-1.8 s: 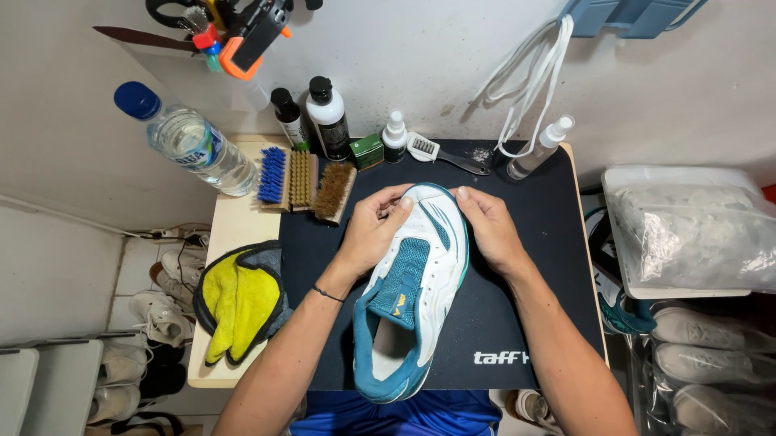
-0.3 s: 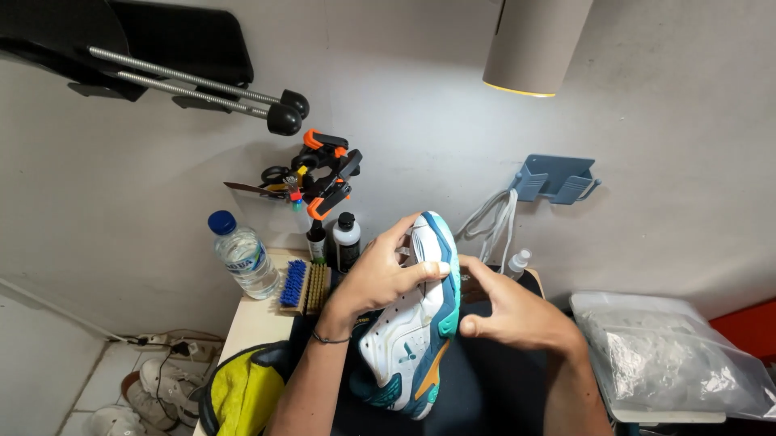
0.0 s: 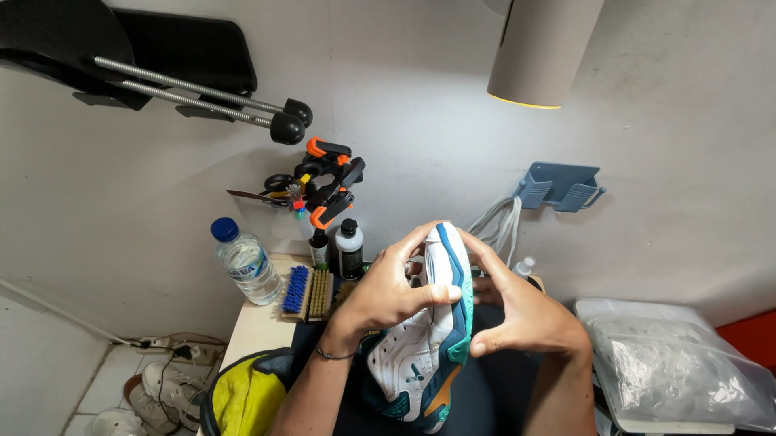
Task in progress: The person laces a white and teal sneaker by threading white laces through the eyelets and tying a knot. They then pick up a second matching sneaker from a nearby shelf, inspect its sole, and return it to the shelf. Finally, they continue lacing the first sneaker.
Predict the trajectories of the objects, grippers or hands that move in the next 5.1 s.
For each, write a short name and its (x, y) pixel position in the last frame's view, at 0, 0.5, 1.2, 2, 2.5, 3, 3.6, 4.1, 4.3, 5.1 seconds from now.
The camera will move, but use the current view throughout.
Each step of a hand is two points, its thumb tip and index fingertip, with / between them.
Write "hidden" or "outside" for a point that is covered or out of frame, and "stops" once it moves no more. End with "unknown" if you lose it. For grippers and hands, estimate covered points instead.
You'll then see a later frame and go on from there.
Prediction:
left hand: (455, 291)/(451, 220) (450, 288)/(460, 229) (436, 253)/(461, 253) (433, 227)/(459, 258) (416, 221)/(450, 240) (425, 225)/(462, 246) (425, 229)/(460, 249) (422, 219)/(465, 248) (428, 226)/(471, 248) (436, 220)/(456, 253)
right hand: (458, 361)/(450, 232) (460, 334)/(464, 235) (463, 286)/(469, 238) (455, 285)/(467, 244) (459, 286)/(466, 240) (456, 288)/(463, 233) (449, 272)/(456, 235) (447, 291)/(454, 229) (452, 297)/(459, 237) (472, 252)/(454, 234)

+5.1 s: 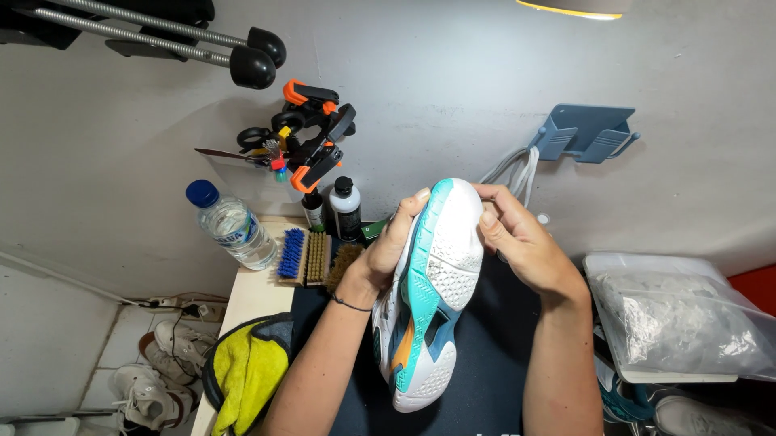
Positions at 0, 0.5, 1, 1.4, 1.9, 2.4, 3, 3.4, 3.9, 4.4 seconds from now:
white and teal sneaker: (429, 296) (432, 295) (438, 295) (435, 304) (445, 297) (441, 275) (440, 274) (447, 291) (456, 300) (453, 311)
left hand: (443, 178)/(467, 216) (438, 177)/(467, 214) (455, 180)/(484, 214) (455, 199)/(468, 218) (449, 177)/(478, 198) (408, 180)/(454, 178) (394, 183)/(408, 168) (408, 181)/(427, 198) (421, 190)/(416, 217) (428, 197)/(418, 226)
right hand: (484, 214)/(464, 193) (478, 194)/(458, 187) (483, 191)/(468, 180) (487, 214)/(466, 193) (496, 266)/(486, 238) (475, 350)/(473, 313) (453, 371)/(488, 313) (501, 369)/(476, 338) (516, 351)/(479, 333) (512, 354)/(475, 347)

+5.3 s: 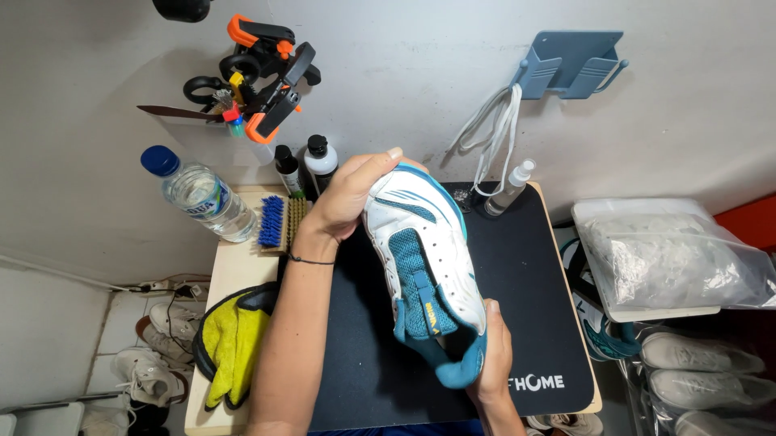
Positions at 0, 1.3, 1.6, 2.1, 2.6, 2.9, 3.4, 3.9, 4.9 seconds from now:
white and teal sneaker: (429, 274) (460, 272) (424, 290) (425, 302) (438, 299) (429, 302) (429, 315) (407, 319) (411, 322)
left hand: (399, 153)/(424, 175) (386, 175)/(401, 168) (368, 177)/(383, 173) (395, 190)/(401, 191) (385, 198)/(402, 185) (394, 204)/(397, 189) (394, 211)/(393, 210) (392, 226)/(392, 224) (397, 228)/(399, 226)
right hand: (498, 302)/(468, 327) (505, 308)/(474, 304) (487, 293)/(458, 302) (434, 199)/(420, 199) (438, 199)/(418, 204) (432, 198)/(416, 203) (428, 210)/(420, 229) (426, 225)/(432, 248) (418, 220)/(415, 234)

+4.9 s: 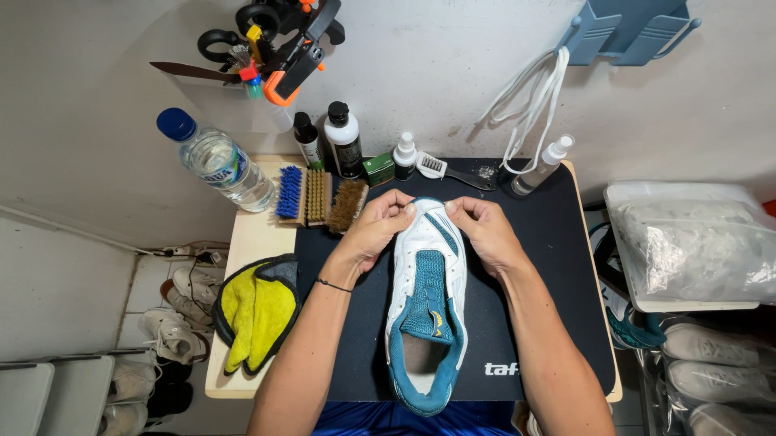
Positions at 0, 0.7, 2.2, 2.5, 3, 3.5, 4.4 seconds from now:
white shoelace: (533, 105) (533, 105) (533, 105) (533, 105) (533, 105) (533, 105) (542, 37)
left hand: (416, 207)/(418, 205) (421, 209)/(419, 205) (416, 192)/(418, 203) (413, 196)/(420, 188) (480, 212)/(503, 201) (496, 207)/(498, 206) (474, 124)/(478, 91)
right hand: (439, 200)/(435, 215) (445, 206)/(446, 210) (492, 184)/(457, 206) (475, 193)/(458, 193) (510, 222)/(534, 193) (525, 198)/(509, 226) outside

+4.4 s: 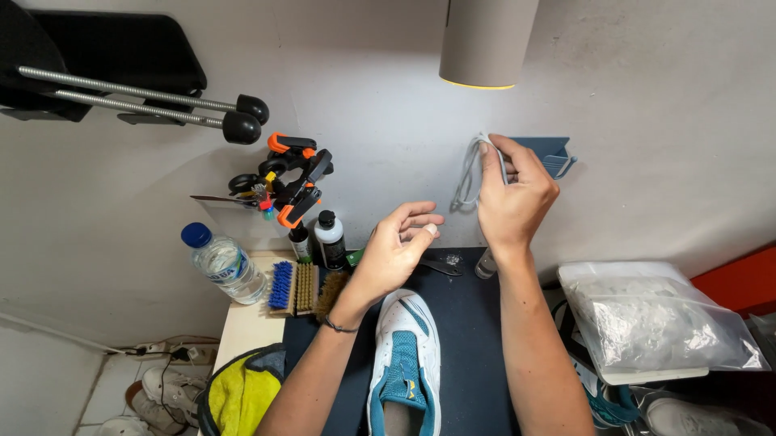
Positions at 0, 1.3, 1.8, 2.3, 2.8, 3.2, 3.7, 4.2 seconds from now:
white shoelace: (473, 172) (463, 324) (454, 324) (433, 321) (438, 313) (443, 343) (453, 328) (455, 320)
left hand: (432, 230)/(434, 206) (465, 330)/(460, 314) (436, 293)/(446, 302) (409, 284)/(417, 291) (374, 266)/(391, 270) (430, 300)/(438, 310) (424, 299)/(431, 314) (412, 292)/(417, 307)
right hand: (490, 146)/(493, 139) (488, 272)/(479, 272) (470, 274)/(465, 271) (449, 292)/(439, 278) (449, 317)/(470, 328) (425, 309)/(417, 274) (474, 298)/(467, 301) (465, 284)/(457, 289)

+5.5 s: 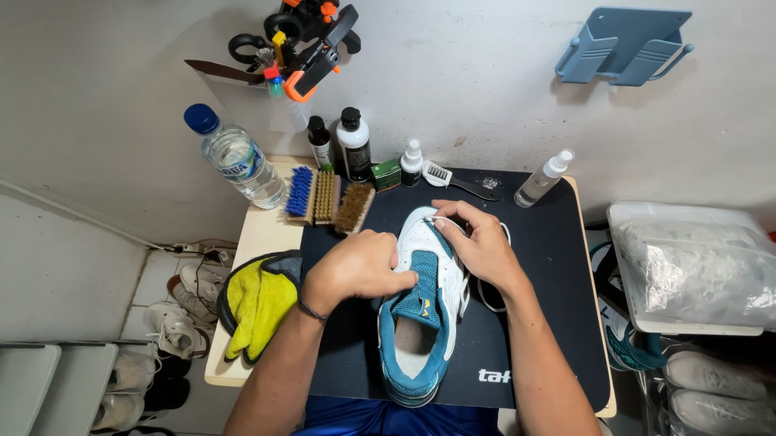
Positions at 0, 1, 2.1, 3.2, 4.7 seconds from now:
white and teal sneaker: (422, 303) (412, 293) (403, 296) (400, 300) (376, 310)
white shoelace: (485, 288) (492, 285) (501, 273) (499, 278) (443, 250)
left hand: (418, 277)/(385, 277) (411, 265)/(411, 265) (420, 264)/(408, 260) (411, 267)/(407, 262) (411, 261)/(409, 259)
right hand: (441, 221)/(435, 219) (465, 233)/(458, 225) (430, 241)/(432, 246) (436, 248)/(434, 247) (412, 246)/(411, 247)

